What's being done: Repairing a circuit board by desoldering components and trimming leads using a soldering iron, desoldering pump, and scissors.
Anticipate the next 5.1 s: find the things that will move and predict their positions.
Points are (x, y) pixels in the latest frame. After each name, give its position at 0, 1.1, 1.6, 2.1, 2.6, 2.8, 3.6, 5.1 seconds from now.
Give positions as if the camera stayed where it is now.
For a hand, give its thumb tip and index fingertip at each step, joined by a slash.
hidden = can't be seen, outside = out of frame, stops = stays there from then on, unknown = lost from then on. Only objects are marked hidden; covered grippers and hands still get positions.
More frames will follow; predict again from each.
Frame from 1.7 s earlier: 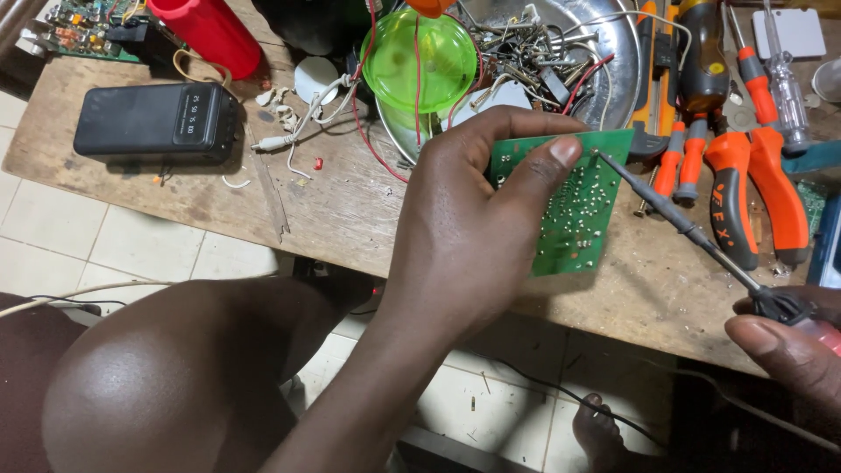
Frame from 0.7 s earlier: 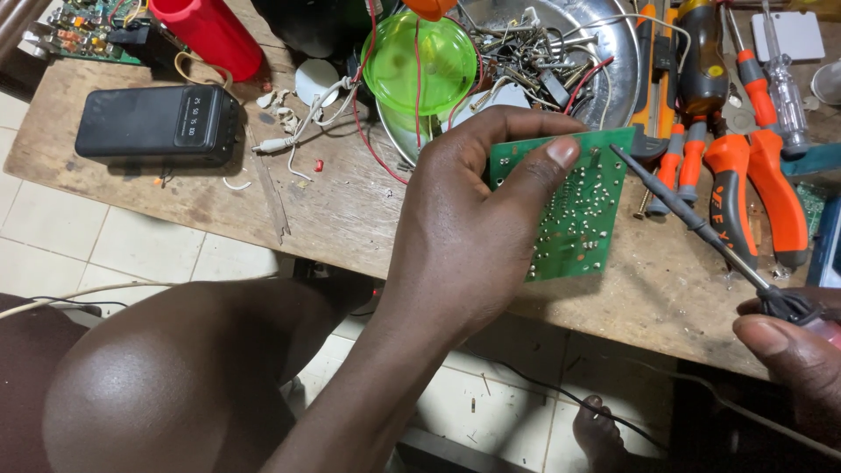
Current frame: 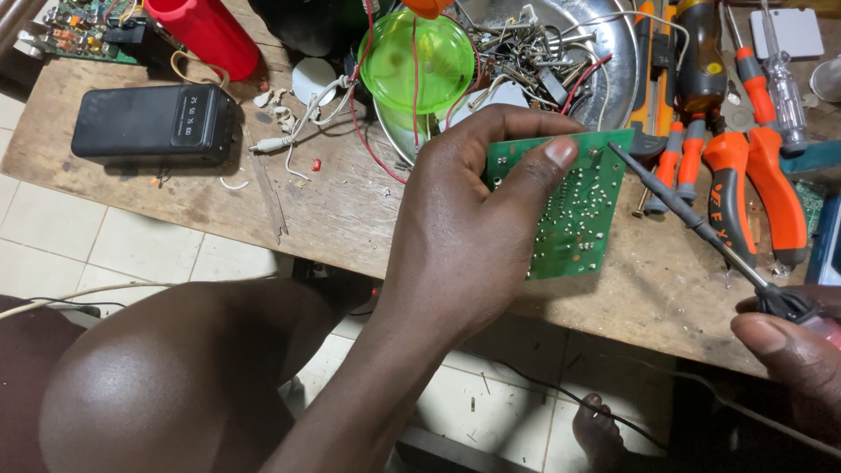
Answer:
soldering iron with red handle: (754, 279) (744, 285) (746, 287) (740, 287) stops
right hand: (739, 315)/(747, 310) (731, 325)/(738, 319) (731, 323)/(748, 319) (713, 402)/(724, 323) (723, 330)/(730, 316) (721, 322)/(736, 316) (720, 321)/(731, 314) (725, 324)/(734, 309)

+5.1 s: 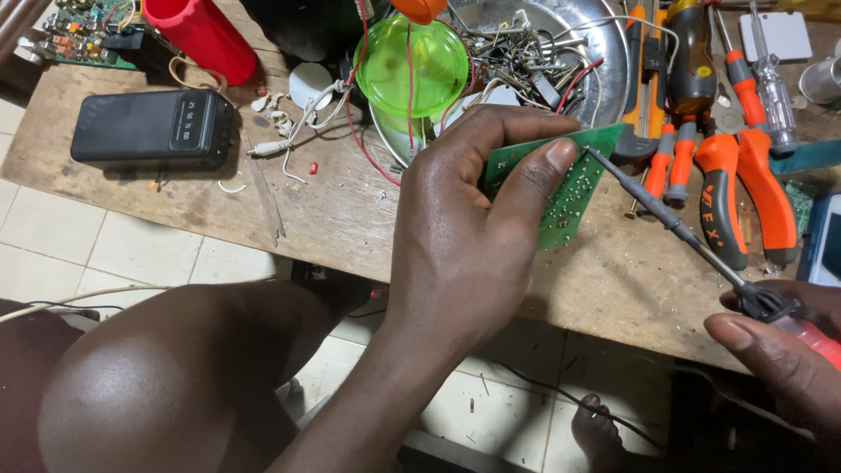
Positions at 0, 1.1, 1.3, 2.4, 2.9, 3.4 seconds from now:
small green circuit board: (556, 192) (553, 197) (550, 196) (563, 196) (564, 200) (570, 201)
soldering iron with red handle: (733, 279) (732, 289) (738, 285) (753, 288) (757, 288) (760, 292)
left hand: (558, 147)/(578, 132) (561, 142)/(573, 133) (557, 141)/(572, 134) (563, 159)/(586, 147) (572, 157)/(589, 145) (571, 157)/(591, 149)
right hand: (718, 321)/(728, 307) (729, 331)/(721, 323) (730, 322)/(726, 320) (747, 328)/(742, 320) stops

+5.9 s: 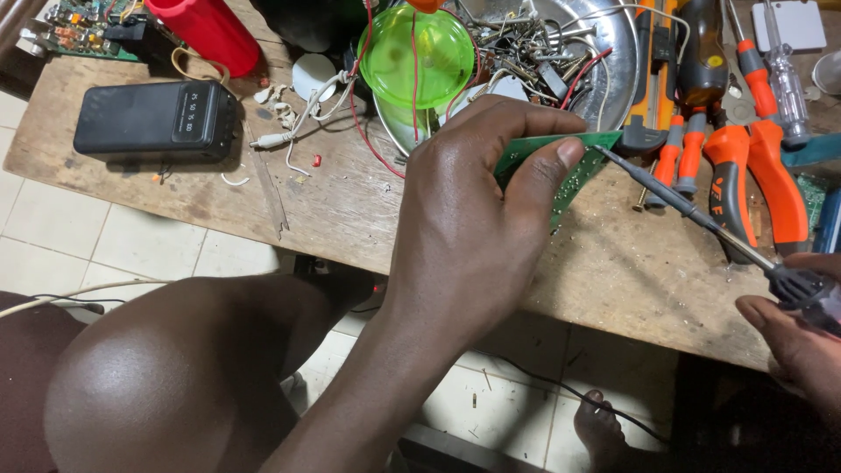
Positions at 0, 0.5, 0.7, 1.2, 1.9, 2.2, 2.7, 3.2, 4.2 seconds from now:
small green circuit board: (561, 181) (552, 201) (552, 202) (550, 199) (550, 199) (550, 191) (588, 225) (613, 220) (536, 135)
soldering iron with red handle: (762, 263) (763, 246) (759, 248) (755, 252) (748, 261) (745, 265) (767, 209) (779, 186) (715, 240)
left hand: (564, 146)/(582, 134) (562, 139)/(573, 131) (561, 140)/(576, 132) (559, 137)/(575, 128) (556, 138)/(575, 129) (559, 139)/(579, 130) (587, 157)/(590, 145) (628, 195)/(629, 165) (546, 119)/(558, 87)
right hand: (800, 309)/(814, 329) (734, 283)/(788, 354) (734, 289)/(755, 277) (730, 294)/(752, 276) (728, 303)/(749, 280) (729, 311)/(747, 291) (717, 258)/(736, 240) (674, 245)/(704, 231) (729, 278)/(687, 268)

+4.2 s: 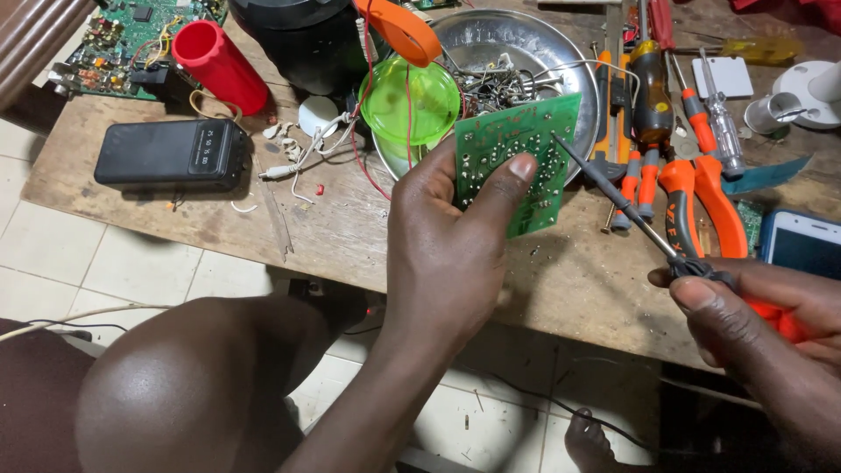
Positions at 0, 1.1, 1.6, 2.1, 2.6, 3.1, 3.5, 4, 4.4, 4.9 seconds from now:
small green circuit board: (516, 168) (512, 170) (505, 167) (502, 167) (502, 167) (501, 165) (503, 164) (499, 157) (500, 159) (499, 165)
soldering iron with red handle: (671, 255) (661, 269) (648, 269) (641, 270) (635, 271) (632, 270) (632, 268) (628, 265) stops
left hand: (524, 157)/(533, 131) (523, 164)/(526, 152) (513, 163)/(518, 151) (510, 164)/(518, 150) (509, 166)/(517, 162) (508, 167)/(514, 154) (509, 165)/(513, 159) (500, 167)/(509, 165) (502, 157)/(501, 173) (506, 157)/(463, 207)
right hand: (684, 287)/(651, 279) (698, 294)/(629, 313) (680, 293)/(614, 311) (671, 297)/(604, 313) (663, 295)/(600, 319) (662, 300)/(598, 320) (657, 299)/(598, 318) (656, 290)/(594, 314) stops

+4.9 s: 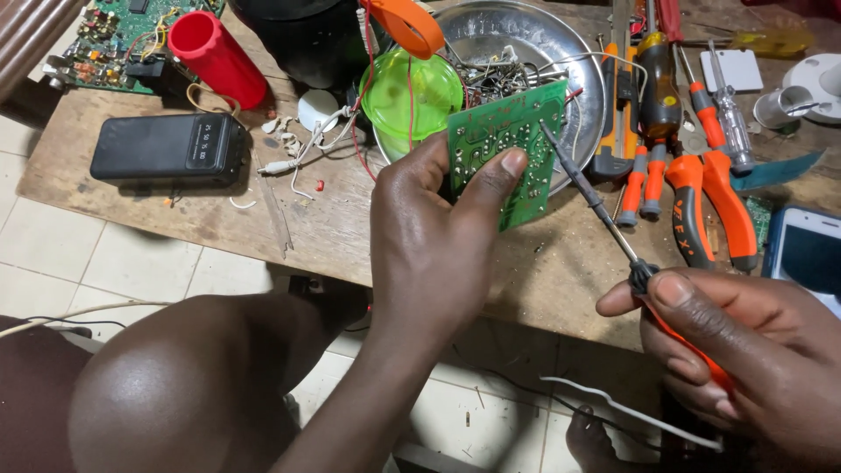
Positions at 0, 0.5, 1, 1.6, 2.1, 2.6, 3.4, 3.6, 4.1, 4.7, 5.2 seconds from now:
small green circuit board: (507, 158) (511, 149) (607, 165) (611, 183) (568, 173) (543, 165) (530, 156) (530, 153) (516, 159) (509, 163) (507, 171)
soldering iron with red handle: (635, 259) (637, 259) (708, 280) (729, 312) (694, 302) (671, 296) (645, 280) (641, 283) (636, 270) (637, 263) (648, 266)
left hand: (514, 149)/(469, 201) (515, 151)/(519, 154) (526, 224)/(584, 131) (608, 162)/(623, 151) (556, 211)/(580, 133) (538, 196)/(565, 127) (537, 191)/(533, 142) (533, 190)/(527, 140) (523, 195)/(511, 160) (514, 194)/(500, 164) (511, 201)/(498, 175)
right hand: (668, 286)/(601, 312) (664, 284)/(602, 312) (742, 299)/(662, 323) (739, 312)/(674, 356) (711, 343)/(642, 353) (688, 331)/(625, 349) (649, 318)/(610, 333) (644, 318)/(605, 335) (633, 308)/(605, 318) (633, 302)/(622, 288) (644, 303)/(641, 283)

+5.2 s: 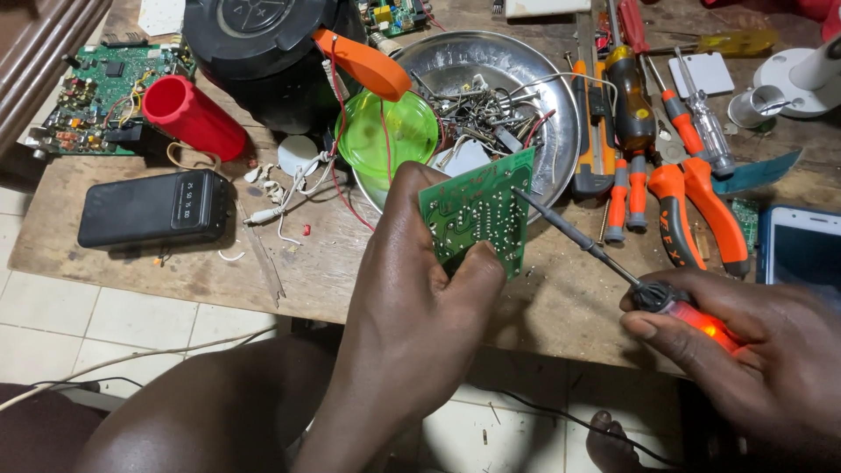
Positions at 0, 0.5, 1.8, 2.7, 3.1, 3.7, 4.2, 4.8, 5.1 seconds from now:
soldering iron with red handle: (639, 285) (649, 289) (628, 300) (618, 293) (621, 291) (618, 299) (626, 301) (628, 296) (624, 291)
left hand: (487, 248)/(471, 224) (486, 230)/(476, 187) (481, 239)/(470, 225) (479, 241)/(459, 232) (482, 238)/(455, 228) (491, 235)/(471, 216) (499, 233)/(485, 177) (491, 230)/(473, 207) (488, 228)/(474, 211)
right hand: (638, 324)/(635, 301) (650, 326)/(630, 318) (631, 336)/(607, 355) (616, 334)/(598, 335) (620, 331)/(603, 332) (624, 336)/(591, 349) (636, 330)/(592, 366) (637, 326)/(599, 358) (627, 325)/(614, 352)

